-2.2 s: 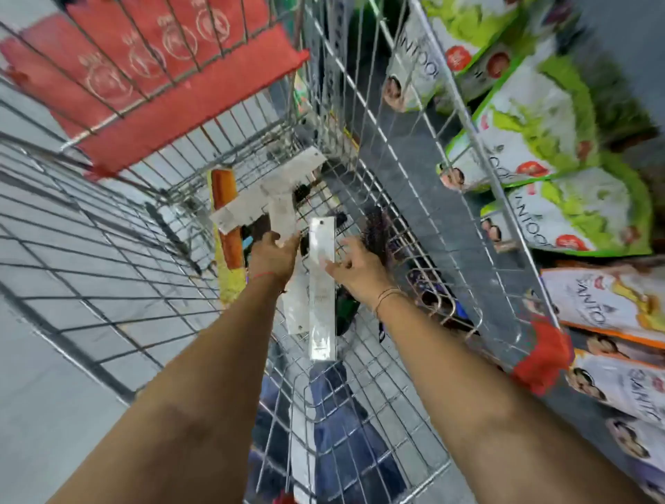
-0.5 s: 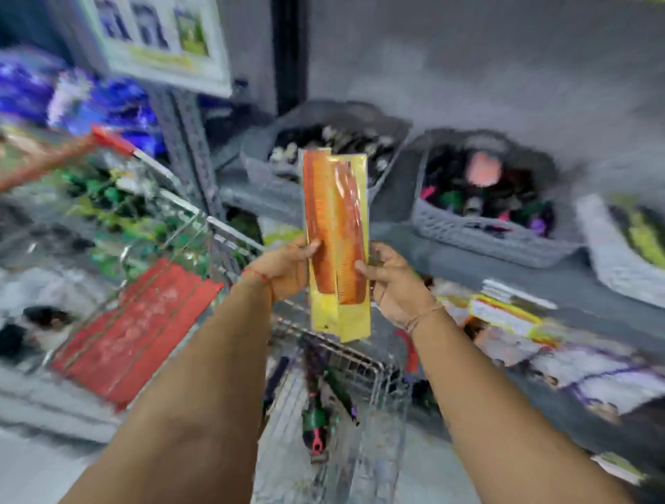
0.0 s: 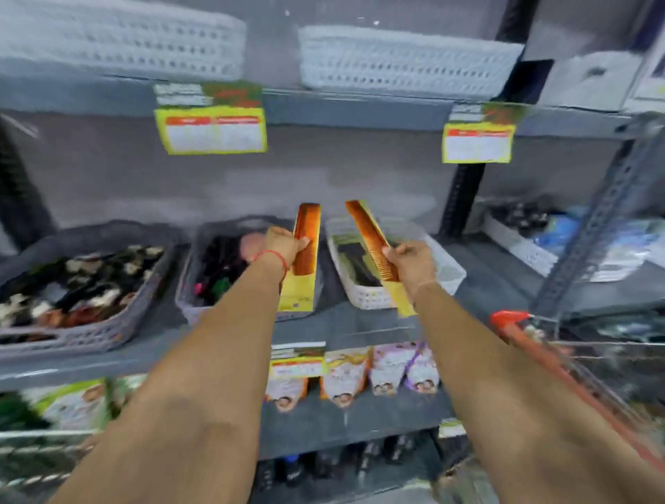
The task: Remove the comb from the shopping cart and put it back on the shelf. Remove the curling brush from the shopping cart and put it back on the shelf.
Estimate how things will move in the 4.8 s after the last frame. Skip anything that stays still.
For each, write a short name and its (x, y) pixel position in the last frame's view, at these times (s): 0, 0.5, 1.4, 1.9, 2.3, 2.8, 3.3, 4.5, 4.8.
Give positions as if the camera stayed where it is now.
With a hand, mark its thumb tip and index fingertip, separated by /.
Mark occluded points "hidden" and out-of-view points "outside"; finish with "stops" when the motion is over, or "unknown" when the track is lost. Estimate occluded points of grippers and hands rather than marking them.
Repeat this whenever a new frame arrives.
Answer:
orange comb in yellow sleeve: (302, 258) (368, 255) (361, 258) stops
orange comb in yellow sleeve: (378, 257) (420, 253) (411, 259) stops
pink-handled curling brush: outside outside outside outside outside outside outside (225, 229) (228, 230)
purple-handled curling brush: outside outside outside outside outside outside outside (303, 223) (300, 226)
left hand: (305, 238)/(296, 240) (368, 255)/(369, 257) (98, 252)/(128, 281) outside outside outside outside (228, 247)/(234, 241) (228, 226)/(210, 234)
right hand: (382, 249)/(393, 251) (430, 252)/(424, 249) (196, 241)/(203, 256) (32, 484)/(67, 482) unknown

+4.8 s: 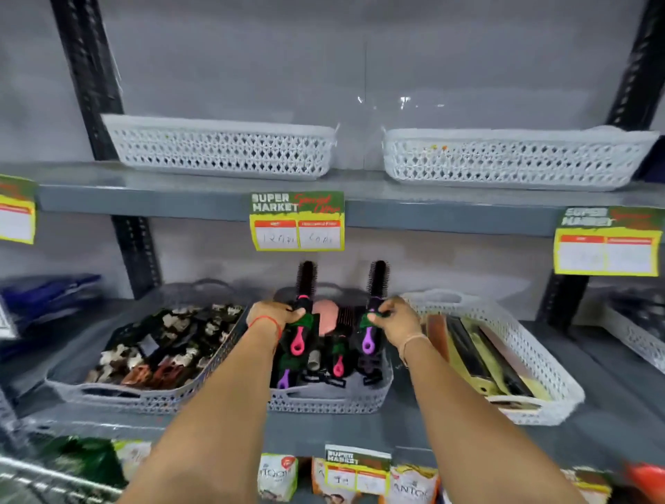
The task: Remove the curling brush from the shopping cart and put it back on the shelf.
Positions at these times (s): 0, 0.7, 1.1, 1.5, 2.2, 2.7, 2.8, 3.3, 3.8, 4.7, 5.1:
pink-handled curling brush: (302, 307) (301, 348) hidden hidden hidden hidden hidden hidden hidden hidden hidden
purple-handled curling brush: (374, 309) (357, 347) (318, 367) hidden hidden hidden hidden hidden hidden hidden hidden
purple-handled curling brush: outside outside outside outside outside outside outside outside outside outside (257, 337)
blue-handled curling brush: outside outside outside outside outside outside outside outside outside outside (199, 340)
left hand: (303, 303)/(285, 306) (309, 349)/(292, 328) (4, 374)/(37, 382) outside outside outside outside outside outside outside (198, 375)/(197, 366)
right hand: (368, 317)/(378, 315) (361, 353)/(367, 345) (113, 337)/(134, 333) outside outside outside outside outside outside outside (250, 386)/(257, 371)

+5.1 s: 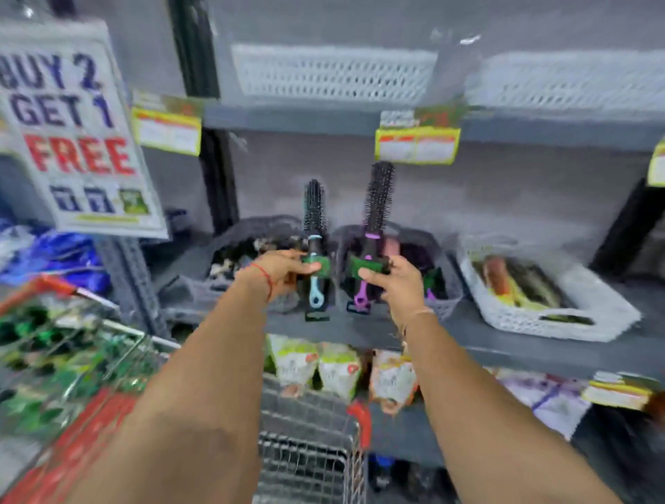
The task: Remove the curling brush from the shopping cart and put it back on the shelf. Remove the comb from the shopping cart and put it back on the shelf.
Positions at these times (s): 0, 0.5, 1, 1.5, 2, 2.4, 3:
orange comb in white-backed yellow sleeve: (180, 498) (180, 498) (180, 498) (180, 498) (180, 498) (180, 498) (195, 497)
purple-handled curling brush: (373, 237) (427, 251) (417, 271) stops
blue-handled curling brush: (315, 244) (362, 262) (395, 274) stops
right hand: (358, 279)/(366, 267) (432, 260)/(433, 263) (432, 273)/(433, 276) (425, 270)/(433, 264) (214, 302)/(229, 294) (191, 461)/(204, 444) outside

